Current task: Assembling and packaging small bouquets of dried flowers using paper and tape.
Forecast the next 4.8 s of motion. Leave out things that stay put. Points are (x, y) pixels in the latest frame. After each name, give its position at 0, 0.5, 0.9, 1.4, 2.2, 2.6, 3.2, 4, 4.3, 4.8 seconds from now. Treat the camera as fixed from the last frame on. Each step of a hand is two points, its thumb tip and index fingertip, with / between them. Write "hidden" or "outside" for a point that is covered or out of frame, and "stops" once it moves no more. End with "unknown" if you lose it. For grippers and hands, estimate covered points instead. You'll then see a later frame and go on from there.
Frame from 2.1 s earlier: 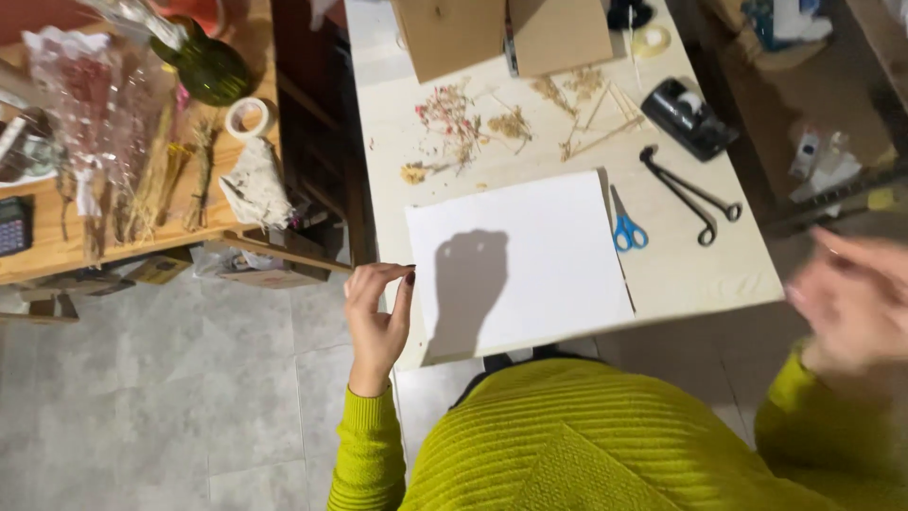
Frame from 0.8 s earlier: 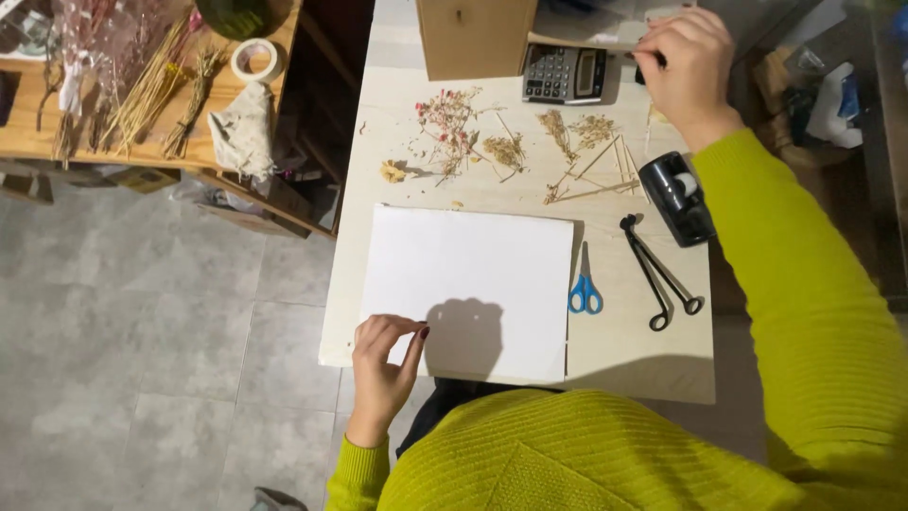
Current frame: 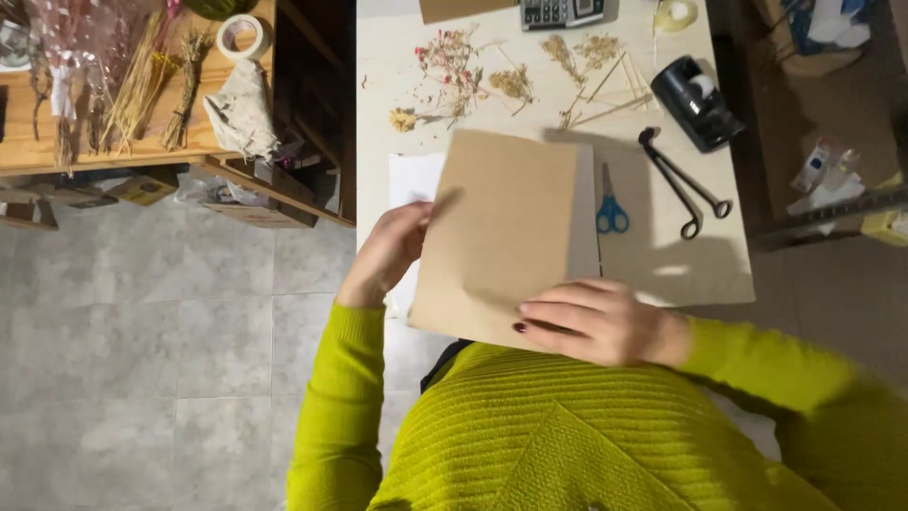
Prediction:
brown kraft paper sheet: (497, 238) (484, 250) (485, 244) (499, 270) stops
beige dried flower sprig: (562, 58) (562, 58) hidden hidden (564, 53) (572, 43) (591, 53) (583, 47) (570, 45) (557, 54)
branching beige dried flower sprig: (599, 51) (599, 51) (599, 51) (599, 51) (599, 51) (597, 56) (594, 67) stops
left hand: (410, 191)/(453, 207) (457, 238)/(445, 240) (460, 237)/(435, 245) (464, 238)/(432, 233) (448, 249)/(443, 255) (531, 119)/(532, 110) (562, 81)/(564, 76) (559, 86)/(560, 73) (555, 85)/(557, 74) (550, 88)/(551, 80)
right hand: (537, 336)/(528, 329) (562, 389)/(551, 379) outside outside (569, 84)/(569, 80) (572, 86)/(570, 78) (572, 94)/(571, 91) (575, 85)/(576, 83) (579, 80)/(578, 80) (595, 82)/(595, 83)

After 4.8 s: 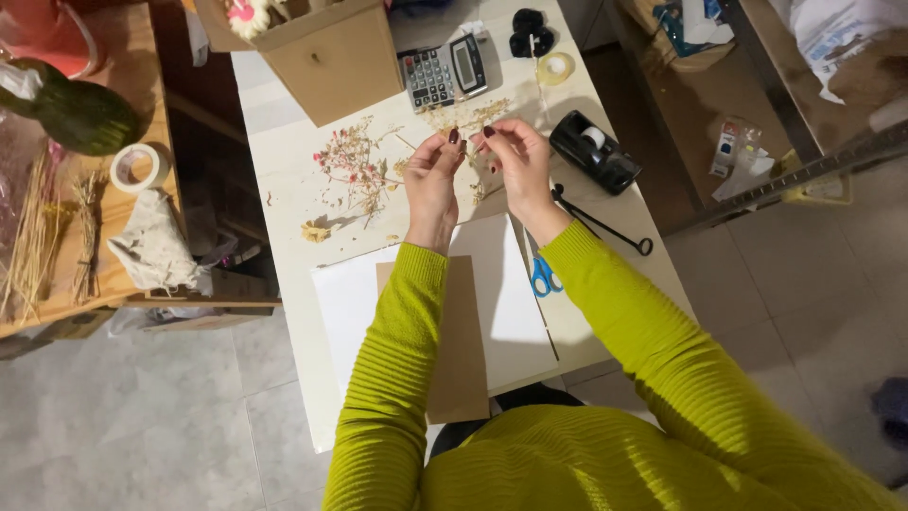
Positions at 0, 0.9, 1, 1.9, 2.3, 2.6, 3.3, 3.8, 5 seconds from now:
beige dried flower sprig: (443, 121) (392, 92) (413, 96) (485, 115) (510, 181) (494, 200) (416, 250) (414, 249) (418, 259)
branching beige dried flower sprig: (487, 114) (499, 107) (501, 109) (511, 93) (515, 86) stops
left hand: (453, 142)/(452, 134) (405, 117)/(402, 107) (420, 123)/(418, 110) (460, 142)/(458, 131) (469, 199)/(469, 187) (379, 258)/(373, 240) (387, 314)/(390, 301) (435, 310)/(434, 282) (406, 355)/(404, 337)
right hand: (490, 133)/(491, 133) (487, 143)/(478, 135) (486, 135)/(478, 130) (487, 121)/(484, 108) (492, 206)/(489, 197) (505, 223)/(504, 212) (441, 254)/(448, 254) (441, 249)/(447, 243) (387, 139)/(386, 137)

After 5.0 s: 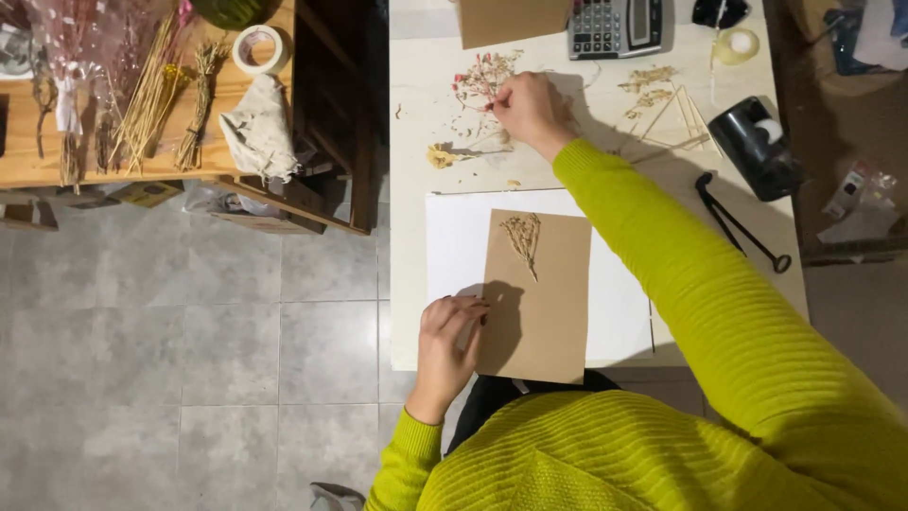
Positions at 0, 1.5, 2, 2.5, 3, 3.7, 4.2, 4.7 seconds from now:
dried sprig with red buds: (497, 92) (575, 32) (537, 82) (513, 85) (503, 87) (517, 219) (514, 221) (498, 218)
left hand: (478, 326)/(484, 308) (498, 93)/(500, 91) (466, 104)/(453, 108) (452, 139)/(432, 138) (448, 127)/(441, 127) (491, 265)/(493, 255) (494, 263)/(498, 250) (491, 265)/(498, 243)
right hand: (497, 107)/(497, 104) (549, 71)/(545, 62) (559, 102)/(555, 91) (530, 112)/(525, 110) (522, 116)/(518, 118) (543, 261)/(543, 256) (540, 247)/(543, 241) (534, 210)/(531, 202)

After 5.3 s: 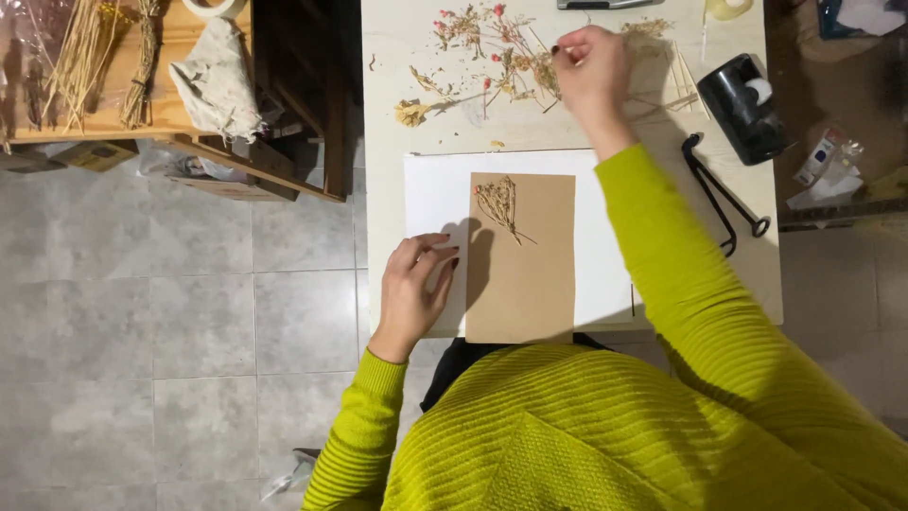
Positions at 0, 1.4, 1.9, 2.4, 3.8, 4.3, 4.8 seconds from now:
dried sprig with red buds: (508, 31) (501, 202) (505, 203) (494, 187) stops
strip of clear tape: hidden hidden hidden hidden (760, 197) (757, 204) (534, 274)
left hand: (451, 267)/(451, 253) (466, 275)/(471, 264) (467, 279)/(473, 266) (524, 254)/(540, 247) (729, 160)/(760, 134) (738, 221)/(734, 210) (520, 279)/(519, 276)
right hand: (553, 55)/(553, 50) (514, 224)/(518, 223) (518, 224)/(525, 221) (763, 161)/(764, 154) (757, 177)/(759, 177) (785, 183)/(776, 183) (580, 266)/(583, 188)

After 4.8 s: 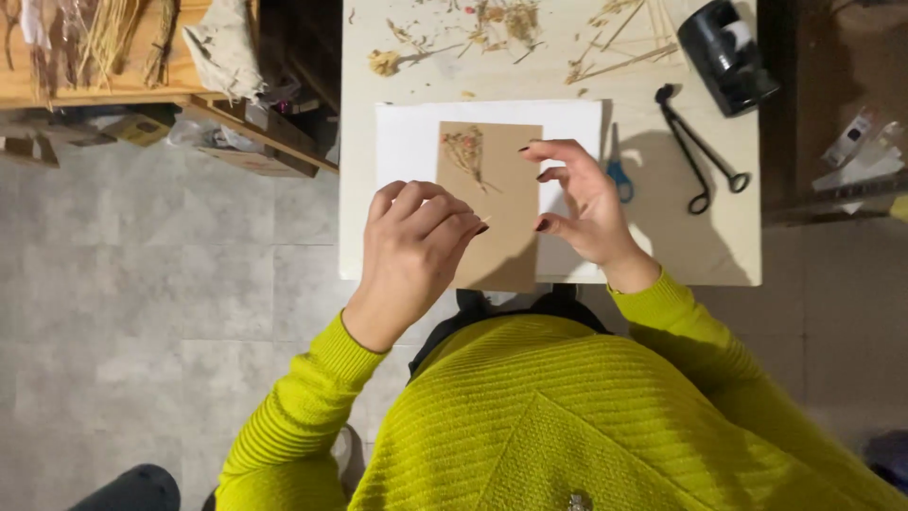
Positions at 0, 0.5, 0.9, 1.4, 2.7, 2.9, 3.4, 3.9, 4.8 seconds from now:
strip of clear tape: (490, 223) (486, 178) (476, 173) (476, 178) hidden hidden hidden hidden hidden
left hand: (478, 229)/(474, 223) (458, 189)/(451, 194) (457, 179)/(444, 183) (456, 182)/(438, 192) (459, 242)/(445, 202) (397, 288)/(387, 254) (182, 455)/(178, 444) outside outside
right hand: (539, 220)/(547, 144) (508, 169)/(513, 166) (496, 165)/(503, 163) (494, 172)/(513, 170) (506, 180)/(516, 168) (512, 177)/(520, 171) (268, 332)/(273, 326) (4, 250)/outside outside

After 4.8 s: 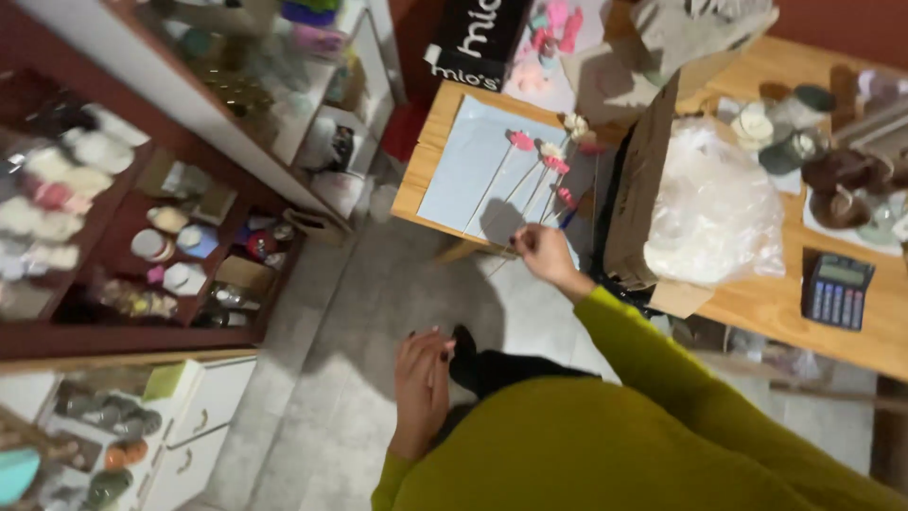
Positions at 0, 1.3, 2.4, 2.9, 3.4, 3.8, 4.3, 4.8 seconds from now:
pink flower candle on a stick: (521, 141) (702, 510) outside outside outside outside outside outside
left hand: (438, 355)/(450, 348) outside outside outside outside outside outside outside
right hand: (516, 244)/(517, 244) (646, 499)/(646, 504) outside outside outside outside outside outside

